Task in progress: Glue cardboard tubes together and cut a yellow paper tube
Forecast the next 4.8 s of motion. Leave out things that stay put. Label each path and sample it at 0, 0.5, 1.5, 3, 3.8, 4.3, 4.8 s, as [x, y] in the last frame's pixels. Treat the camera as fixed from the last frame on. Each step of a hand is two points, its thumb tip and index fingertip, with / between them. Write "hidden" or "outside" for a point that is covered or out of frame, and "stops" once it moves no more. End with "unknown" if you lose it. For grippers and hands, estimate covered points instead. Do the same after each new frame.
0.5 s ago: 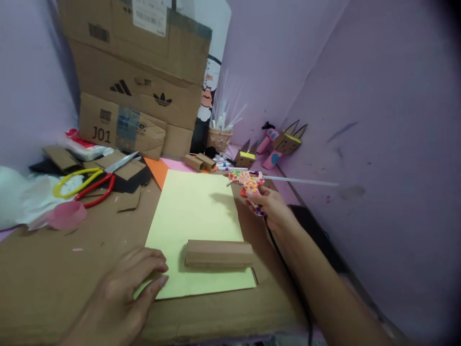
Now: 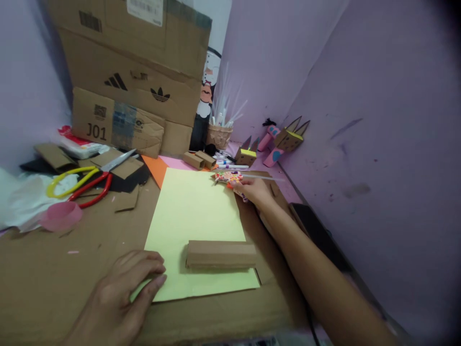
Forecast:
long brown cardboard tube: [221, 254] [221, 254] [220, 255] [219, 262] [219, 266] stops
left hand: [161, 275]/[164, 272] [172, 295]/[184, 288] [181, 265]/[178, 277] unknown
right hand: [231, 182]/[238, 189] [266, 296]/[264, 265] [249, 268]/[252, 277] [251, 268]/[261, 276] [249, 268]/[262, 276] [248, 267]/[261, 276] [248, 272]/[263, 279]

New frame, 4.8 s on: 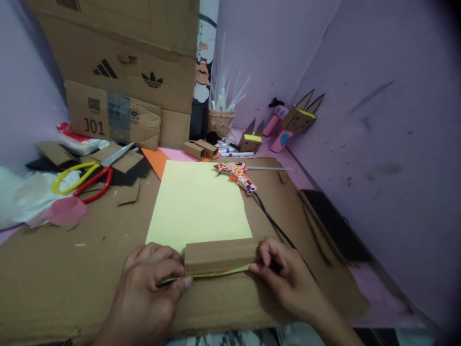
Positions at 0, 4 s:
long brown cardboard tube: [221, 257] [232, 269]
yellow paper sheet: [200, 210] [210, 213]
right hand: [254, 262]/[270, 270] [294, 259]/[286, 265]

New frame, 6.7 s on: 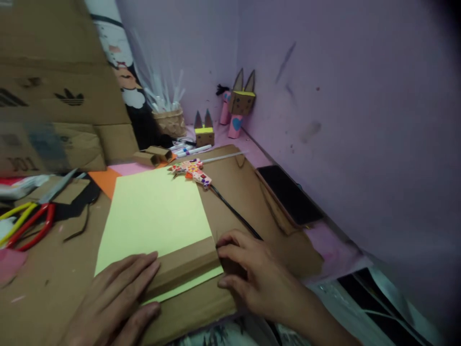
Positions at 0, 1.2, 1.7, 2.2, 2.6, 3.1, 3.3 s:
long brown cardboard tube: [181, 267] [178, 269] [177, 265] [178, 264] [178, 264] [174, 265] [172, 263]
yellow paper sheet: [156, 221] [148, 225] [146, 225] [147, 223] [146, 223] stops
right hand: [223, 281]/[213, 264] [213, 274]/[213, 272] [210, 262]/[217, 277] [209, 261]/[219, 276] [208, 260]/[220, 272] [217, 186]/[221, 196] [191, 183]/[199, 185]

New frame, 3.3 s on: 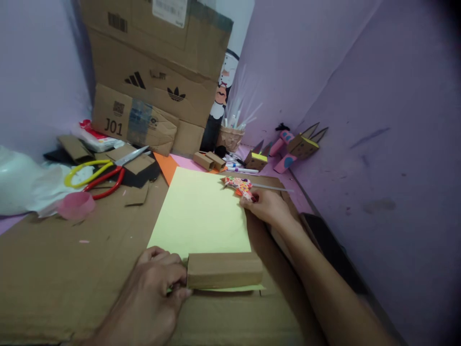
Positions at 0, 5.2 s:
yellow paper sheet: [202, 219] [192, 219]
left hand: [182, 284]/[180, 299] [181, 294]/[179, 304]

